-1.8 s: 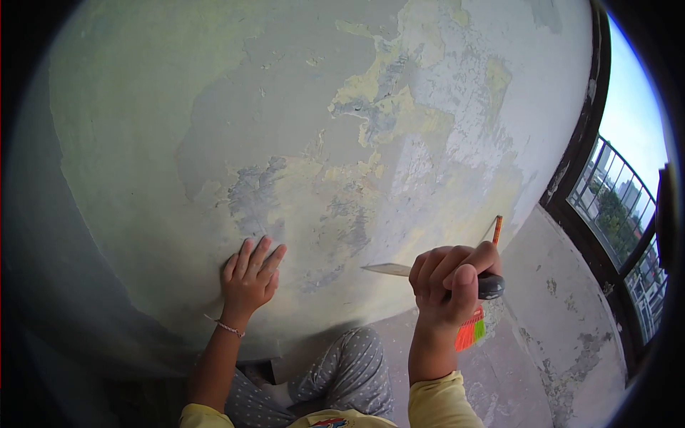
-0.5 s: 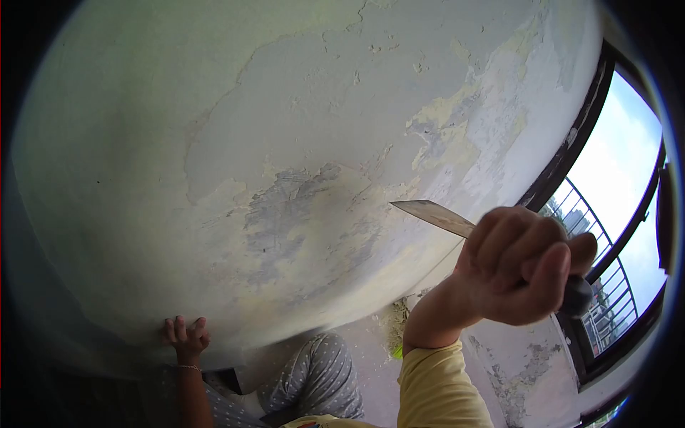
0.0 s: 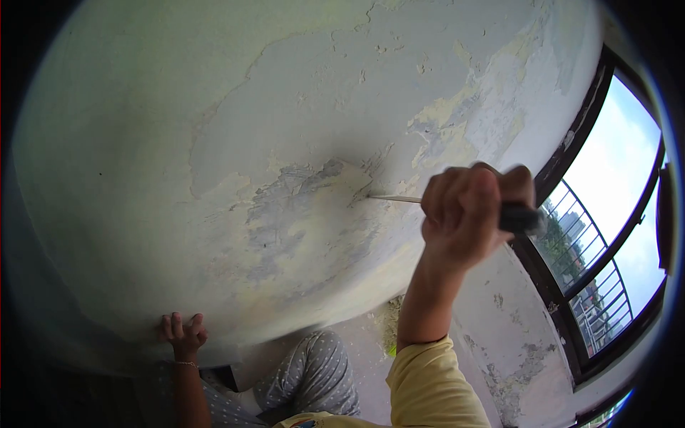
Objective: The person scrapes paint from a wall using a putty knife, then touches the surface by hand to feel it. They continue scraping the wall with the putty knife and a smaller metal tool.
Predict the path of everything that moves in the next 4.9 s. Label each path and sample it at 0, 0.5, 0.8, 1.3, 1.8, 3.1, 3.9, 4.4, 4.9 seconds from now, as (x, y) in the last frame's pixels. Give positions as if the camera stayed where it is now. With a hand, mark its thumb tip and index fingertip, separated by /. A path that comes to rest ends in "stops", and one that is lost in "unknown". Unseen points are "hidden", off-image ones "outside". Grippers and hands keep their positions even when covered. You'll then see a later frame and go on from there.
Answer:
putty knife with black handle: (418, 200) (396, 215) (411, 207) (441, 210) (463, 207) (427, 209) (470, 213) (451, 216) (373, 240)
right hand: (507, 179)/(509, 214) (458, 174)/(466, 209) (479, 173)/(484, 203) (529, 194)/(517, 218) (542, 200)/(530, 221) (503, 184)/(499, 207) (546, 215)/(542, 230) (511, 214)/(502, 231) (419, 206)/(426, 226)

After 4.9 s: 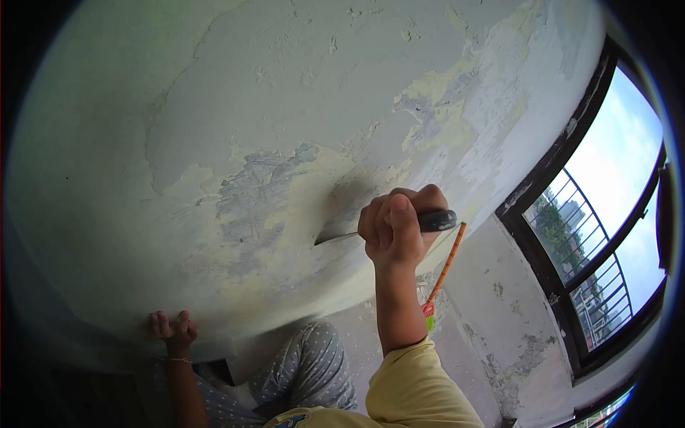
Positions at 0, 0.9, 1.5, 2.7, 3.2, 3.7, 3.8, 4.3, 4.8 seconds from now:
putty knife with black handle: (356, 233) (450, 183) (441, 171) (458, 186) (421, 181) (282, 217) (296, 208) (323, 229) (295, 187)
right hand: (410, 195)/(418, 218) (568, 175)/(546, 214) (547, 148)/(534, 187) (567, 162)/(553, 200) (546, 152)/(535, 195) (313, 218)/(378, 249) (321, 203)/(384, 238) (408, 300)/(445, 331) (366, 193)/(405, 243)

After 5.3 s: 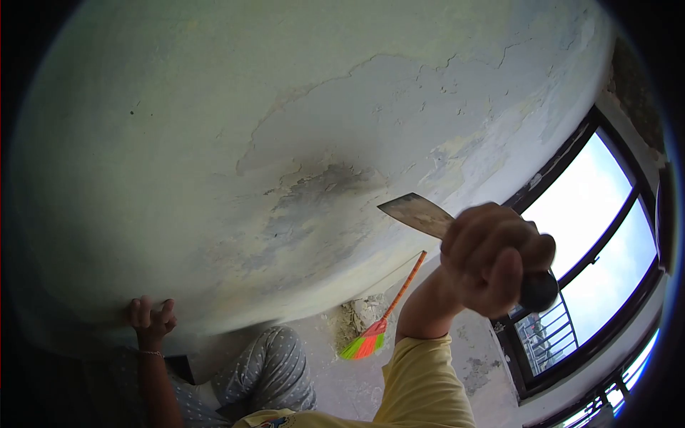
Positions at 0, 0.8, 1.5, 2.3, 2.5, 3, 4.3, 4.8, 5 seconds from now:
putty knife with black handle: (441, 225) (482, 242) (513, 289) (468, 229) (424, 211) (470, 222) (453, 218) (474, 229) (470, 226)
right hand: (512, 257)/(509, 269) (537, 248)/(538, 261) (561, 329)/(544, 333) (512, 225)/(513, 246) (487, 202)/(491, 227) (523, 217)/(518, 244) (515, 202)/(508, 225) (522, 218)/(511, 237) (527, 215)/(515, 235)

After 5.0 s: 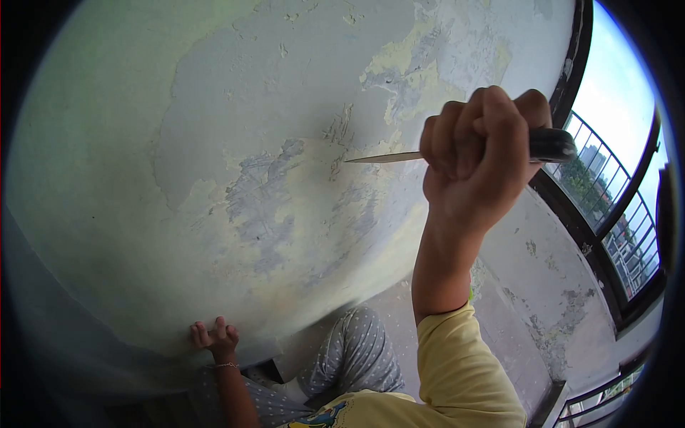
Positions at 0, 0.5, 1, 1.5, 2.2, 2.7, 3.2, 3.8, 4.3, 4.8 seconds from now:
putty knife with black handle: (417, 155) (440, 150) (390, 153) (425, 151) (401, 149) (352, 187) (437, 146) (432, 163) (419, 146) (464, 141)
right hand: (510, 97)/(509, 140) (492, 88)/(500, 130) (444, 70)/(463, 115) (484, 86)/(493, 130) (441, 97)/(459, 135) (395, 125)/(425, 157) (494, 95)/(501, 133) (480, 107)/(487, 148) (488, 89)/(498, 124) (507, 89)/(510, 124)

